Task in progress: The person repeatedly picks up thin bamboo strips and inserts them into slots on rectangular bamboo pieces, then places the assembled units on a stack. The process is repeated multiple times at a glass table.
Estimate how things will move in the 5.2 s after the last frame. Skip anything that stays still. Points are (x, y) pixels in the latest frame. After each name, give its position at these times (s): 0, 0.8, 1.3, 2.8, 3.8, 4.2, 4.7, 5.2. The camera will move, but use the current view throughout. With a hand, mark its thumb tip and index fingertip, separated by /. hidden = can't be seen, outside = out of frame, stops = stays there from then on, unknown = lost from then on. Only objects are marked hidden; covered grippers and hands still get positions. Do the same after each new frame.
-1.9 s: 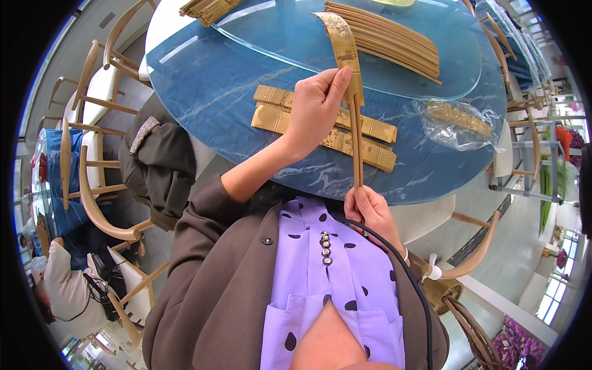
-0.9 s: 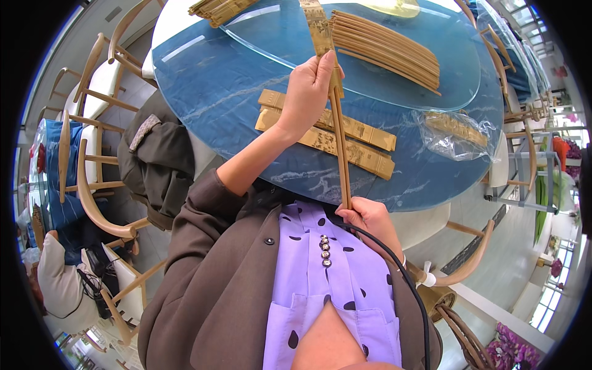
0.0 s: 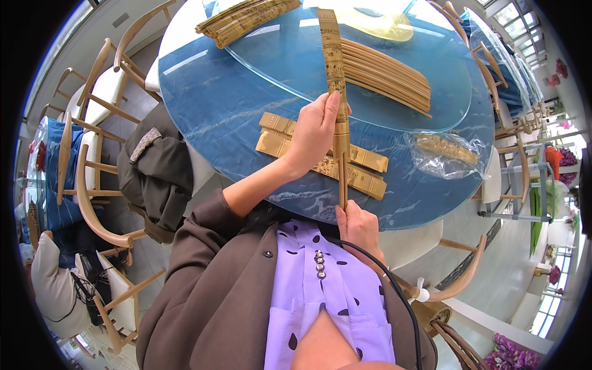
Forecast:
gold paper chopstick sleeve: (336, 76) (358, 92) (354, 93) (331, 97) (327, 102) (326, 96) (255, 7) (250, 5)
pair of wooden chopsticks: (343, 171) (357, 175) (355, 178) hidden hidden hidden hidden hidden
left hand: (338, 94)/(342, 113) (351, 131)/(343, 138) (348, 140)/(340, 147) (336, 93)/(333, 111) (329, 105)/(330, 124) (327, 110)/(328, 124) (255, 28)/(251, 24) (232, 13)/(234, 7)
right hand: (333, 207)/(345, 216) (343, 196)/(353, 207) (343, 190)/(352, 200) (334, 190)/(341, 174) (322, 192)/(327, 178) (317, 181)/(322, 168) (337, 179)/(347, 162) (386, 169)/(389, 159)

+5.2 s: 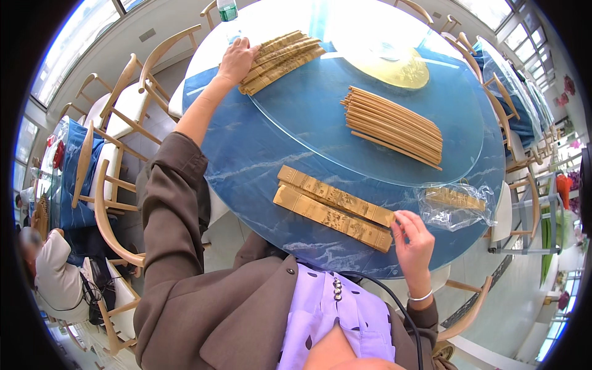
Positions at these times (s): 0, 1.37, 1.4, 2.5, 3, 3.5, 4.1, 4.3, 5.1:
pair of wooden chopsticks: (396, 148) (395, 154) (397, 153) (395, 153) (393, 155) (394, 153) (397, 162) (459, 183) (415, 223)
left hand: (255, 52)/(257, 45) (327, 164)/(330, 157) (331, 162)/(334, 155) (346, 144)/(345, 136) (337, 193)/(339, 183) (359, 217)/(365, 200) (362, 214)/(367, 196) (368, 217)/(373, 199) (376, 222)/(382, 203)
right hand: (393, 223)/(397, 214) (388, 149)/(390, 147) (389, 148)/(392, 146) (388, 151)/(394, 142) (383, 151)/(391, 144) (381, 153)/(389, 143) (378, 151)/(383, 146) (473, 170)/(452, 173) (397, 217)/(393, 212)

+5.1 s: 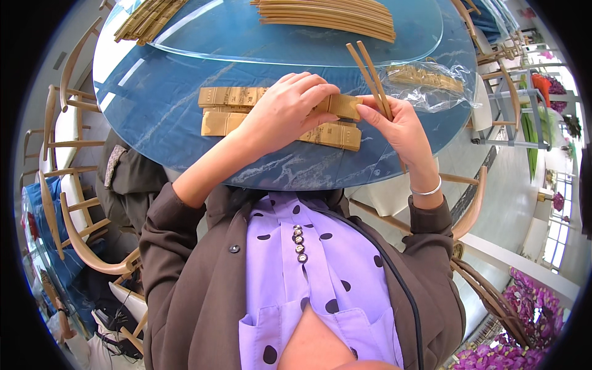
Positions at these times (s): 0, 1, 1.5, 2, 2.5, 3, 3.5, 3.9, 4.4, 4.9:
gold paper chopstick sleeve: (273, 97) (269, 98) (264, 102) (261, 100) (242, 92) (244, 93) (246, 98) (252, 87) (258, 79) (271, 75)
pair of wooden chopsticks: (384, 106) (370, 109) (367, 111) (369, 105) (401, 118) (392, 121) (386, 122) (377, 128) (366, 123) (350, 124)
left hand: (333, 118)/(333, 92) (335, 137)/(339, 106) (333, 137)/(332, 113) (329, 128)/(328, 106) (316, 108)/(313, 85) (319, 108)/(310, 88) (320, 98)/(315, 94) (324, 92)/(318, 90) (326, 88)/(319, 87) (305, 99)/(284, 78)
right hand: (359, 105)/(353, 102) (342, 121)/(344, 121) (339, 122)/(336, 119) (341, 116)/(340, 115) (392, 115)/(390, 108) (386, 120)/(380, 108) (380, 120)/(377, 113) (366, 119)/(363, 127) (342, 113)/(336, 94) (337, 119)/(323, 100)

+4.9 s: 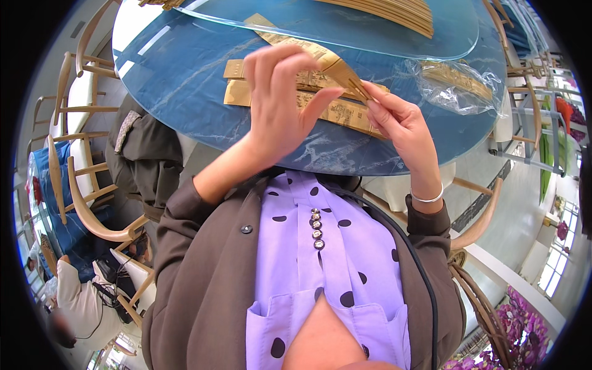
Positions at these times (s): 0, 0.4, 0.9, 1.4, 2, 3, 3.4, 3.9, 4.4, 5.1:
gold paper chopstick sleeve: (305, 49) (310, 47) (300, 53) (243, 13) (286, 18) (246, 19) (244, 26) (260, 19) (283, 30) (285, 27)
pair of wooden chopsticks: (381, 111) (367, 116) (364, 112) (339, 78) (364, 101) (327, 91) (334, 95) (320, 105) (322, 107) hidden
left hand: (341, 78)/(321, 52) (335, 77)/(334, 93) (338, 81)/(339, 93) (262, 13)/(292, 21) (311, 32)/(339, 44) (268, 33)/(300, 47) (290, 52)/(316, 63) (283, 51)/(313, 67) (302, 61)/(326, 81) (303, 65)/(326, 76)
right hand: (369, 105)/(356, 83) (362, 112)/(348, 97) (355, 115)/(348, 106) (388, 138)/(382, 135) (390, 157)/(391, 141) (358, 143)/(363, 123) (367, 136)/(368, 118) (335, 137)/(337, 125) (322, 119)/(332, 108) (311, 115)/(312, 94)

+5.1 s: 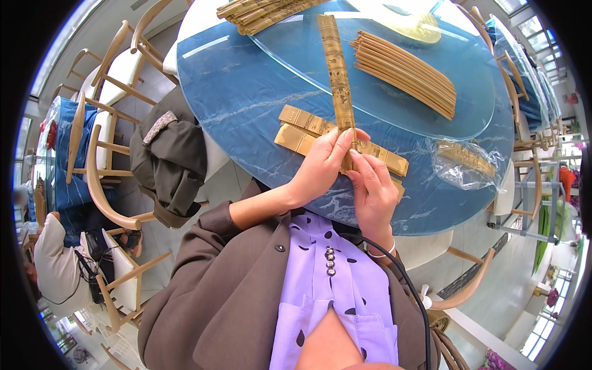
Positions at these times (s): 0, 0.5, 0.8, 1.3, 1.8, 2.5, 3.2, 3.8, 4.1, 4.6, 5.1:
gold paper chopstick sleeve: (340, 91) (363, 92) (347, 92) (353, 103) (354, 98) outside outside outside hidden hidden hidden
pair of wooden chopsticks: hidden hidden hidden hidden hidden hidden hidden (403, 84) (404, 86) (403, 94) (411, 97)
left hand: (350, 130)/(363, 142) (366, 114)/(371, 123) (349, 96)/(363, 108) (354, 111)/(361, 124) (353, 119)/(357, 131) outside (198, 1)/outside (214, 9)/(204, 17) (290, 69)/(290, 52) (326, 151)/(329, 139) (331, 156)/(332, 151)
right hand: (345, 171)/(351, 155) (348, 174)/(368, 154) (337, 182)/(346, 161) (334, 193)/(339, 173) (334, 186)/(336, 170) (387, 173)/(393, 161) (398, 139)/(400, 134) (409, 109)/(410, 103) (402, 88)/(406, 82) (394, 93)/(401, 90) (398, 96)/(407, 92)

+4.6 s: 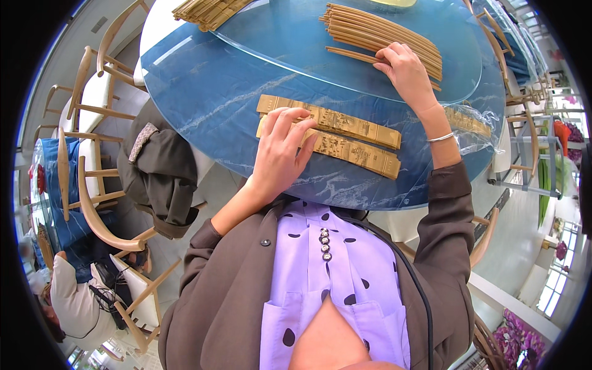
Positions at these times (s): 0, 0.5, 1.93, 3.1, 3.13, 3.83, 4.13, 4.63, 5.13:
gold paper chopstick sleeve: (329, 118) (329, 118) (345, 122) (342, 122) (342, 122) (339, 123) (336, 121) (335, 124) (331, 126)
pair of wooden chopsticks: (385, 64) (394, 67) (425, 142) (422, 143) (422, 143) (422, 141) (415, 141) (413, 142) (408, 146)
left hand: (312, 136)/(313, 124) (318, 140)/(319, 135) (379, 154)/(393, 131) (377, 157)/(404, 138) (377, 157)/(404, 137) (378, 159)/(400, 131) (375, 156)/(394, 132) (377, 164)/(388, 141) (377, 162)/(386, 140)
right hand: (375, 64)/(382, 59) (380, 66)/(389, 61) (401, 147)/(396, 146) (397, 151)/(396, 150) (397, 150)/(396, 149) (396, 151)/(392, 148) (390, 151)/(392, 146) (388, 154)/(387, 149) (383, 150)/(384, 149)

